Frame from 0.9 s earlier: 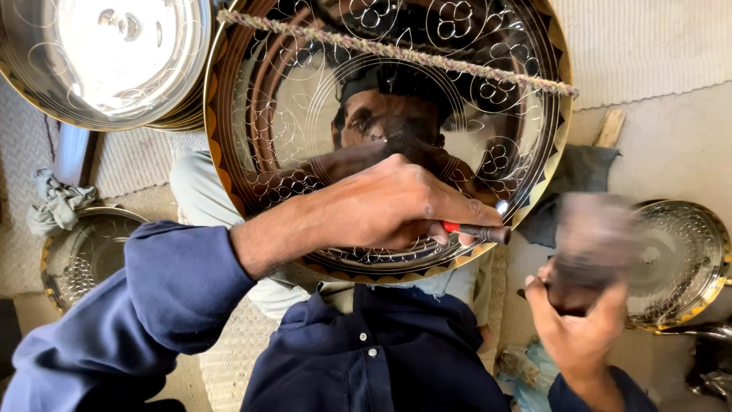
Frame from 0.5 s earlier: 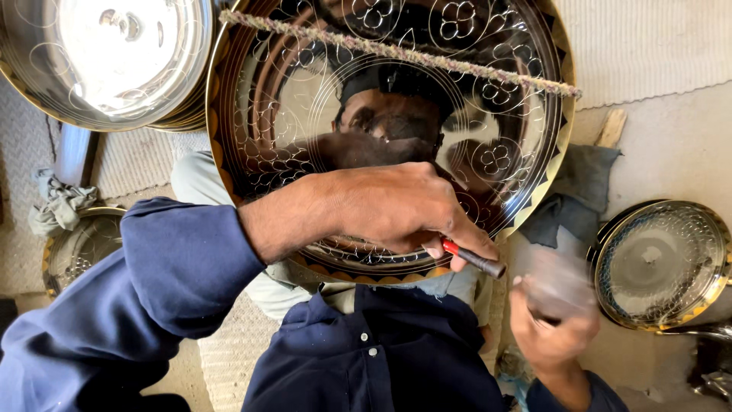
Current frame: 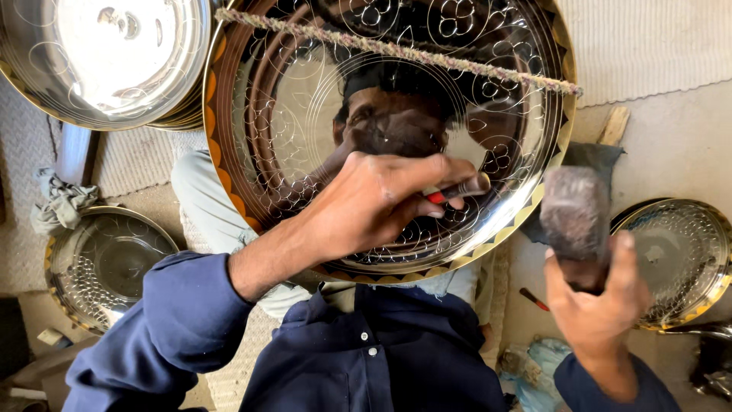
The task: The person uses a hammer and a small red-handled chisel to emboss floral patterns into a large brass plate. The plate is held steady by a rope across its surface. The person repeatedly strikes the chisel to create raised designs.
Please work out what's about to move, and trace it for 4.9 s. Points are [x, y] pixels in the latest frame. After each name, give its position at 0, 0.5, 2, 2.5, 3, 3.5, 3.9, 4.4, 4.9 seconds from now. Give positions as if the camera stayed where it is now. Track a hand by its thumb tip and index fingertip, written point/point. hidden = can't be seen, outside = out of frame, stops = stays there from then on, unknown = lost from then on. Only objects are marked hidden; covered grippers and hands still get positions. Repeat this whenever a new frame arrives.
dark wooden mallet: [576, 227] [634, 173] [530, 208] [588, 249] [538, 285] [586, 219] [608, 175] [484, 158] [486, 163]
small red-handled chisel: [455, 191] [452, 191] [434, 204] [463, 233] [461, 260] [437, 200] [433, 194] [381, 193] [374, 193]
left hand: [430, 208]/[470, 169] [412, 207]/[460, 164] [421, 215]/[453, 175] [434, 241]/[490, 219] [432, 252]/[497, 254] [417, 212]/[447, 173] [406, 211]/[442, 169] [384, 203]/[378, 166] [388, 205]/[367, 176]
right hand: [556, 257]/[639, 240] [571, 240]/[618, 181] [575, 251]/[594, 187] [537, 277]/[589, 249] [537, 291]/[577, 291] [574, 259]/[644, 235] [569, 240]/[604, 193] [582, 211]/[529, 131] [602, 212]/[524, 140]

